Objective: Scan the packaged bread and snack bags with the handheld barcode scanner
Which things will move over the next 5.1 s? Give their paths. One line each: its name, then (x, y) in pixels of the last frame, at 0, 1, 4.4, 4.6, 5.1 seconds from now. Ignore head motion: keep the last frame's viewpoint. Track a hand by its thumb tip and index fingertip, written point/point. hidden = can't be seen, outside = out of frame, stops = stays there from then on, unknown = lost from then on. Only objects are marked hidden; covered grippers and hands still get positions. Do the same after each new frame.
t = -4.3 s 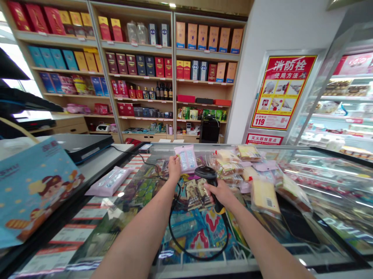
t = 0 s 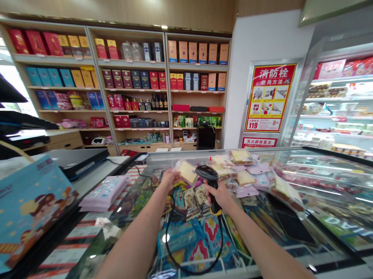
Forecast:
black handheld barcode scanner: (210, 179) (210, 182) (215, 169) (213, 174) (211, 177)
packaged bread slice: (186, 172) (187, 168) (77, 227) stops
packaged bread slice: (221, 161) (221, 161) (195, 156) (188, 168) (188, 169)
left hand: (182, 173)/(179, 170) (182, 176)/(182, 172) (195, 157)/(196, 156) (192, 172)/(188, 169) (194, 173)/(191, 171)
right hand: (203, 185)/(207, 187) (201, 187)/(206, 192) (208, 174)/(209, 176) (204, 177)/(207, 180) (202, 182)/(207, 184)

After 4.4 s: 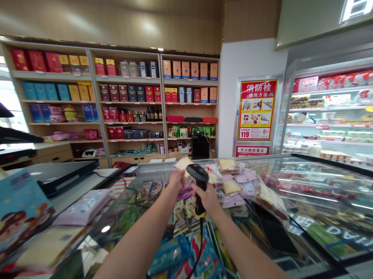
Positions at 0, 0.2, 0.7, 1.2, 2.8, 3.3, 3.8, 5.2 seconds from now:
black handheld barcode scanner: (199, 180) (198, 185) (196, 188) (197, 189) (142, 207) (207, 178) (209, 177) (199, 190)
packaged bread slice: (183, 167) (176, 179) (177, 180) (177, 181) (48, 242) stops
packaged bread slice: (214, 177) (214, 177) (214, 177) (214, 177) (214, 177) hidden hidden (179, 176)
left hand: (184, 168)/(185, 167) (181, 184)/(176, 181) (183, 185)/(179, 183) (184, 185)/(179, 183) (113, 215)/(104, 233) (200, 180)/(194, 184) unknown
right hand: (191, 185)/(194, 187) (188, 189)/(192, 191) (187, 193)/(193, 196) (187, 194)/(192, 196) (129, 222)/(141, 215) (197, 183)/(202, 185) (201, 183)/(205, 184) (191, 198)/(198, 200)

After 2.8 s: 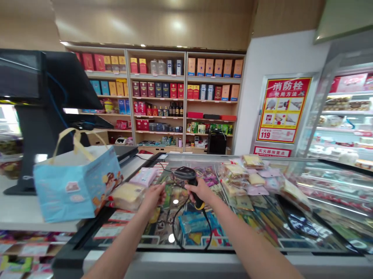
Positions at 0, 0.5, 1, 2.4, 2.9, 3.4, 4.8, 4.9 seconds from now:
black handheld barcode scanner: (189, 179) (236, 165) (237, 165) (228, 175) (225, 174) (190, 178) (232, 168) (231, 169)
packaged bread slice: (235, 170) hidden hidden (207, 163) (203, 162) (166, 172) (173, 173) (173, 173)
packaged bread slice: (237, 180) (237, 180) (237, 180) (237, 180) (237, 180) (237, 180) hidden (222, 172)
left hand: (167, 182)/(163, 192) (226, 168)/(221, 171) unknown
right hand: (183, 187)/(187, 185) (229, 168)/(231, 171) (231, 169)/(233, 171) (222, 180)/(226, 183) (219, 179)/(222, 181) (184, 183)/(188, 184) (225, 170)/(227, 175) (226, 170)/(227, 174)

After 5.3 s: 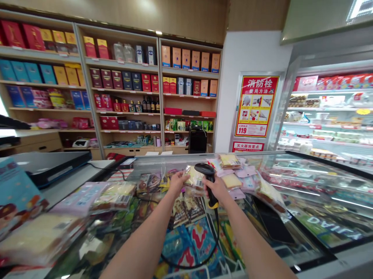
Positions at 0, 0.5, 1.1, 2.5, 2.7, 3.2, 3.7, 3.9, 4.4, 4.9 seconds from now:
black handheld barcode scanner: (207, 175) (203, 181) (202, 182) (135, 199) (148, 195) (207, 181) (207, 179) (208, 178) (204, 182) (203, 182)
packaged bread slice: (195, 178) (179, 167) (179, 167) (110, 189) (102, 191) stops
packaged bread slice: (192, 188) (192, 188) (192, 188) (192, 188) (192, 188) (194, 183) (192, 180) (191, 179) (181, 170) (182, 171)
left hand: (190, 175)/(186, 174) (174, 170)/(169, 169) (174, 170)/(168, 169) (104, 185)/(107, 177) (132, 183)/(132, 177) (198, 187)/(187, 181) unknown
right hand: (200, 179)/(205, 181) (197, 187)/(201, 191) (196, 188)/(201, 195) (120, 206)/(129, 211) (138, 200)/(144, 207) (198, 184)/(202, 189) (200, 183)/(204, 185) (199, 183)/(204, 185) (196, 187)/(200, 189) (196, 187)/(201, 191)

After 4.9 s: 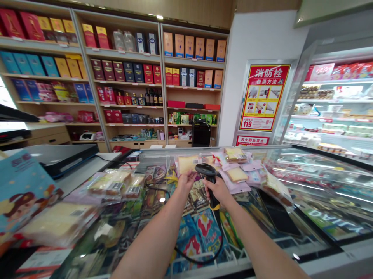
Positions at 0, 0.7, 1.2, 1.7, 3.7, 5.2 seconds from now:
black handheld barcode scanner: (209, 175) (203, 176) (147, 193) (101, 209) (232, 165) (215, 178)
packaged bread slice: (187, 164) (182, 164) (115, 178) (59, 211) (70, 210) (70, 210)
packaged bread slice: (237, 174) (237, 174) (237, 174) (237, 174) hidden (192, 172)
left hand: (192, 171)/(189, 169) (186, 170)/(183, 168) (114, 180)/(110, 176) (65, 208)/(14, 203) unknown
right hand: (201, 180)/(206, 183) (195, 182)/(200, 186) (133, 204)/(143, 202) (81, 226)/(97, 220) (224, 167)/(227, 169) (209, 184)/(213, 185)

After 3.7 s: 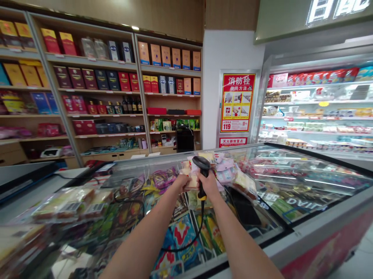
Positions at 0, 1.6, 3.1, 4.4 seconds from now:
black handheld barcode scanner: (202, 169) (186, 183) (62, 230) (191, 176)
packaged bread slice: hidden (164, 181) outside outside
packaged bread slice: (206, 157) (206, 157) (206, 157) (184, 178)
right hand: (194, 171)/(199, 173) (180, 190)/(184, 191) (40, 253)/(63, 241) (183, 182)/(188, 183)

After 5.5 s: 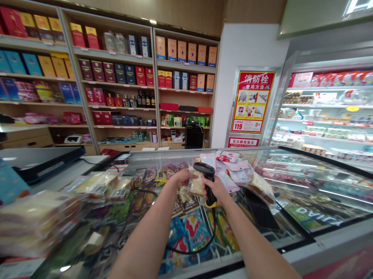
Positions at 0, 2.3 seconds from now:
black handheld barcode scanner: (207, 174) (117, 192)
packaged bread slice: (197, 184) (92, 177)
left hand: (198, 176)/(195, 173) (80, 174)/(50, 173)
right hand: (200, 178)/(203, 181) (101, 196)/(112, 206)

